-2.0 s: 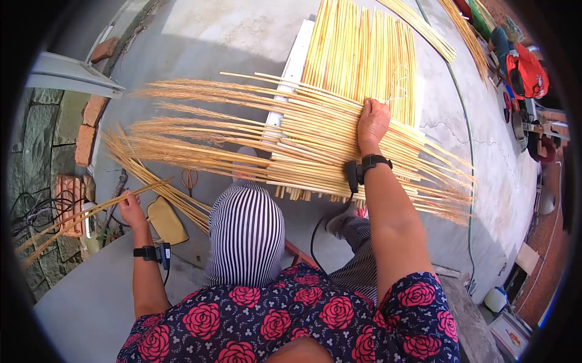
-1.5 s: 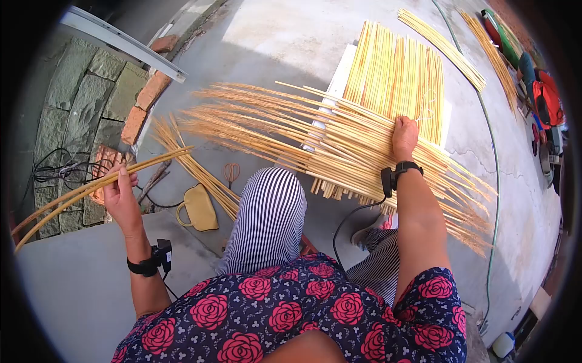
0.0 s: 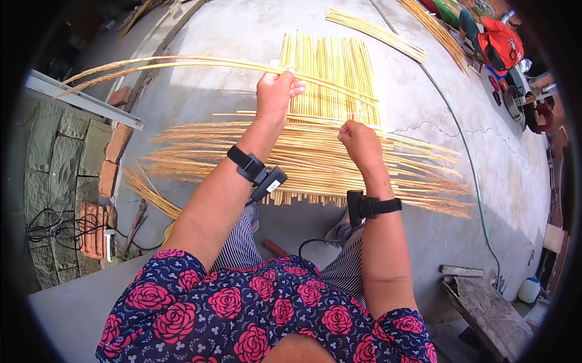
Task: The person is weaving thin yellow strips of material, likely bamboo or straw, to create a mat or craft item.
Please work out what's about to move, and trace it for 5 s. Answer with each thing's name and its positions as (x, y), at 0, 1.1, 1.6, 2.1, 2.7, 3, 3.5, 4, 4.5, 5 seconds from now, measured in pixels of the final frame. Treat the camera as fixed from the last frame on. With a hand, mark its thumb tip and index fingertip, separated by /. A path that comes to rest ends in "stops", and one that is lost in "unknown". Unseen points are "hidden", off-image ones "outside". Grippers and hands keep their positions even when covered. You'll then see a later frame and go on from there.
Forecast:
pair of long yellow stalks: (227, 63) (327, 35) (374, 93) (338, 87) (341, 72) (340, 74) (343, 75) (356, 81) stops
left hand: (291, 69)/(293, 72) (281, 65)/(281, 63) (308, 95)/(309, 93) (317, 91)/(317, 87) (287, 58)/(293, 56) (281, 55)/(287, 58) (278, 57)/(287, 54) (273, 58)/(286, 63) stops
right hand: (341, 135)/(345, 135) (340, 101)/(342, 98) (348, 96)/(352, 80) (376, 95)/(372, 87) (405, 97)/(399, 88) (402, 96)/(396, 89) (403, 94)/(399, 90) (399, 95)/(394, 88) (403, 95)/(399, 91) (404, 95)/(398, 90)

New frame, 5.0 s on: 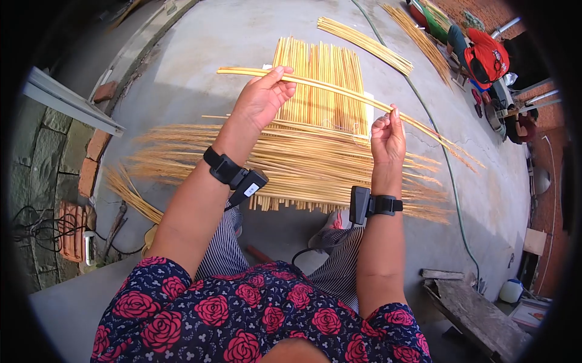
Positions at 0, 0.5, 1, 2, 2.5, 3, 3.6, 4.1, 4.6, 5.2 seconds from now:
pair of long yellow stalks: (355, 95) (355, 96) (353, 97) (338, 91) (341, 95) (339, 99) (342, 102) (346, 110) (349, 112) (343, 112)
left hand: (279, 68)/(288, 70) (276, 66)/(284, 71) (278, 67)/(287, 70) (271, 63)/(284, 62) (269, 66)/(280, 65) (269, 71)/(276, 73) (298, 94)/(296, 98) (315, 113)/(316, 99) (321, 116)/(324, 103) (315, 116)/(313, 112)
right hand: (397, 112)/(392, 106) (397, 110)/(392, 109) (397, 111)/(392, 108) (396, 115)/(392, 114) (389, 115)/(386, 116) (386, 117)/(382, 114) (388, 121)/(382, 118) (385, 116)/(382, 117) (388, 118)/(383, 116) (365, 126)/(371, 133)

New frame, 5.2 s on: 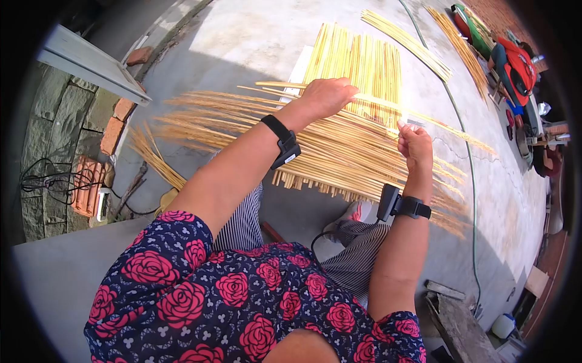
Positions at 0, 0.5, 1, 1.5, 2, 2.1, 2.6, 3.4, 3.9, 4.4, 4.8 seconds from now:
pair of long yellow stalks: (382, 103) (375, 110) (373, 112) (373, 115) (380, 118) (376, 116) (371, 115) (371, 114) (369, 112) (364, 111) (364, 111)
needle with thin thread: hidden hidden hidden hidden (366, 132) (363, 126) (366, 119) (373, 120) (361, 127) stops
left hand: (354, 102)/(352, 98) (362, 112)/(360, 107) (362, 113)/(359, 110) (358, 114)/(356, 110) (356, 113)/(359, 109) (356, 113)/(359, 108) (356, 114)/(355, 109) stops
right hand: (401, 121)/(406, 129) (381, 128)/(392, 133) (370, 125)/(378, 129) (367, 127)/(374, 130) (354, 137)/(366, 134) (354, 134)/(366, 135) (364, 125)/(370, 130) (373, 124)/(375, 132) (365, 114)/(369, 108) stops

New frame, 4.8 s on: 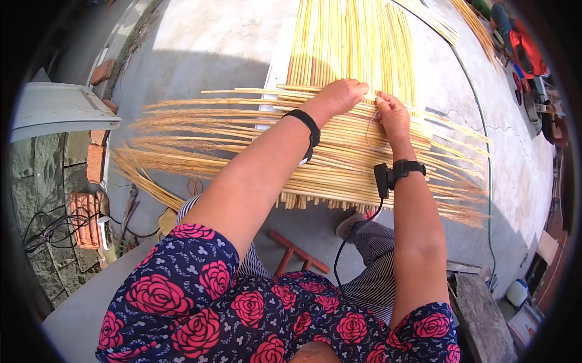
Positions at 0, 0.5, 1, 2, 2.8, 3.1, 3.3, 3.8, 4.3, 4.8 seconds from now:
pair of long yellow stalks: (375, 99) (379, 98) (377, 97) (376, 97) (376, 96) (375, 96) (375, 95) (375, 94) (379, 94) (385, 82)
needle with thin thread: (371, 121) (368, 120) (367, 120) (367, 117) (367, 116) (366, 117) (365, 116) (366, 104) (366, 103) (373, 93)
left hand: (361, 99)/(361, 94) (361, 97)/(362, 93) (361, 97)/(361, 92) (361, 97)/(360, 92) (361, 96)/(359, 92) (361, 96)/(359, 92) (361, 96)/(359, 92) (360, 95)/(358, 92) (361, 94)/(354, 93) (367, 82)/(361, 84)
right hand: (378, 99)/(379, 95) (372, 118)/(374, 113) (370, 116)/(372, 111) (370, 110)/(372, 109) (370, 109)/(371, 107) (370, 110)/(370, 108) (369, 110)/(369, 109) (368, 105)/(368, 105) (370, 108)/(370, 104) (376, 99)/(375, 96)

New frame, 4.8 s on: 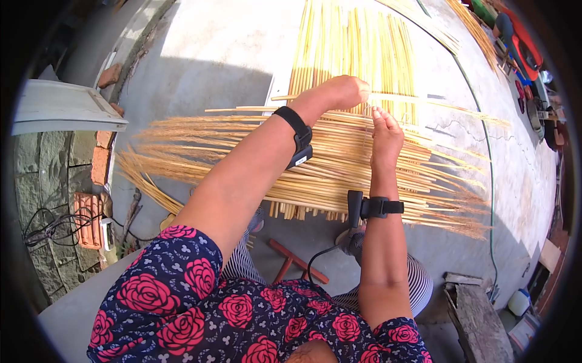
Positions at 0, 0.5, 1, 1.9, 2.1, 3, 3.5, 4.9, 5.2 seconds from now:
pair of long yellow stalks: (384, 96) (390, 94) (408, 97) (454, 120) (456, 120) (419, 97) (414, 121) (393, 106) (388, 106)
needle with thin thread: (372, 107) (377, 105) (395, 105) (415, 135) (420, 132) (404, 138) (395, 142) (481, 154) (549, 215)
left hand: (366, 96)/(361, 98) (371, 95)/(368, 95) (392, 94)/(385, 95) (410, 136)/(406, 131) (416, 140)/(403, 138) (395, 114)/(390, 108) (395, 131)/(387, 121) (376, 110)/(374, 106) (370, 107)/(364, 108)
right hand: (375, 113)/(374, 110) (380, 107)/(376, 111) (402, 98)/(396, 104) (424, 125)/(414, 135) (433, 126)/(427, 133) (463, 124)/(459, 119) (410, 125)/(416, 125) (563, 191)/(553, 167) unknown

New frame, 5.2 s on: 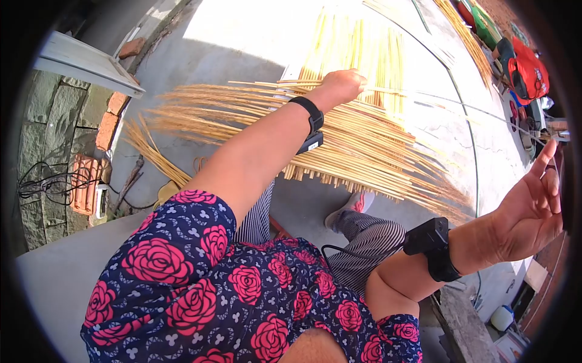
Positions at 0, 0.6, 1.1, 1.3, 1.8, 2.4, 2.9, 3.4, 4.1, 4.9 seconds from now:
pair of long yellow stalks: (377, 90) (370, 105) (368, 104) (367, 103) (370, 105) (364, 100) stops
needle with thin thread: (491, 114) (504, 161) (501, 151) (500, 145) (497, 143) (491, 130) (491, 127) (487, 132) (488, 125) (448, 130)
left hand: (363, 87)/(359, 89) (356, 98)/(354, 98) (352, 101)/(351, 98) (351, 98)/(350, 96) (356, 109)/(359, 97) (362, 131)/(356, 101) (362, 123)/(355, 95) stops

